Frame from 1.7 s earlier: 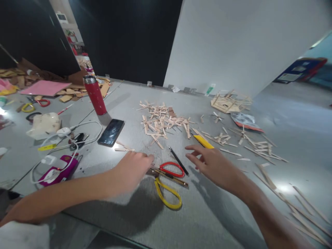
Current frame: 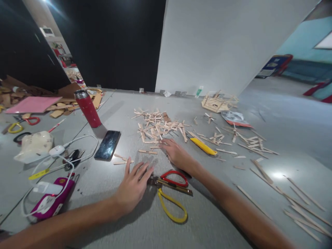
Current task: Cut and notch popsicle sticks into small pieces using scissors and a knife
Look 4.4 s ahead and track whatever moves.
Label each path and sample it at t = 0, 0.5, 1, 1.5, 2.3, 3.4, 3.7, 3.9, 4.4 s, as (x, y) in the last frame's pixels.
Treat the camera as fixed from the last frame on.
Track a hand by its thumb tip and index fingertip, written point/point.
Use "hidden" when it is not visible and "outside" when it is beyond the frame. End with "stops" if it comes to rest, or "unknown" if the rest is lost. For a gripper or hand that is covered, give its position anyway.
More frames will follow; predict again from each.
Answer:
thin wooden popsicle stick: hidden hidden hidden (173, 154) (157, 154) (154, 161) (148, 163) (157, 168) (154, 165)
left hand: (143, 180)/(153, 170) (144, 182)/(154, 172) (145, 181)/(154, 172) (146, 182)/(153, 172) (144, 181)/(154, 168) (141, 177)/(149, 163) (143, 182)/(155, 168) (140, 181)/(153, 169) (138, 177)/(149, 170)
right hand: (168, 150)/(159, 148) (165, 147)/(163, 151) (183, 137)/(180, 140) (171, 149)/(171, 152) (166, 155)/(165, 159) (162, 161)/(162, 167) (154, 165)/(156, 167) (153, 158)/(153, 158) (155, 167)/(157, 174)

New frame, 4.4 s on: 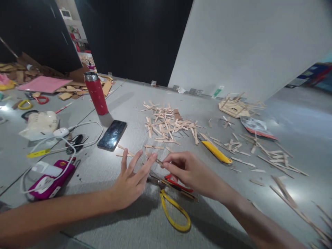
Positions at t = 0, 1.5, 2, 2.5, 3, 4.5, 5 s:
right hand: (161, 164)/(162, 173) (248, 135)/(253, 131) (245, 144)/(249, 141) (229, 138)/(228, 144) (232, 137)/(234, 133) (263, 149)/(262, 145) (269, 149)/(273, 145)

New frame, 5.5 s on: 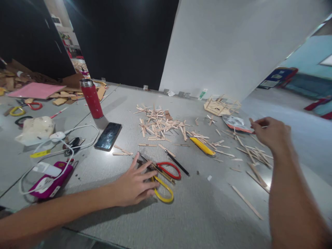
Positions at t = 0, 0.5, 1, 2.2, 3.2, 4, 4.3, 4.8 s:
scissors with red and yellow handles: (158, 173) (137, 146) stops
black pencil: (177, 163) (177, 163) (177, 163) (178, 170) (175, 172) stops
flat wooden popsicle stick: (252, 123) (182, 152) (161, 182) (154, 178) stops
left hand: (155, 193)/(159, 185) (138, 158)/(143, 160) (146, 179)/(155, 170) (148, 197)/(154, 189) (146, 198)/(151, 191) (144, 196)/(151, 191) stops
right hand: (250, 122)/(252, 126) (178, 152)/(183, 152) (158, 177)/(164, 184) (154, 173)/(164, 180) (156, 172)/(166, 183) stops

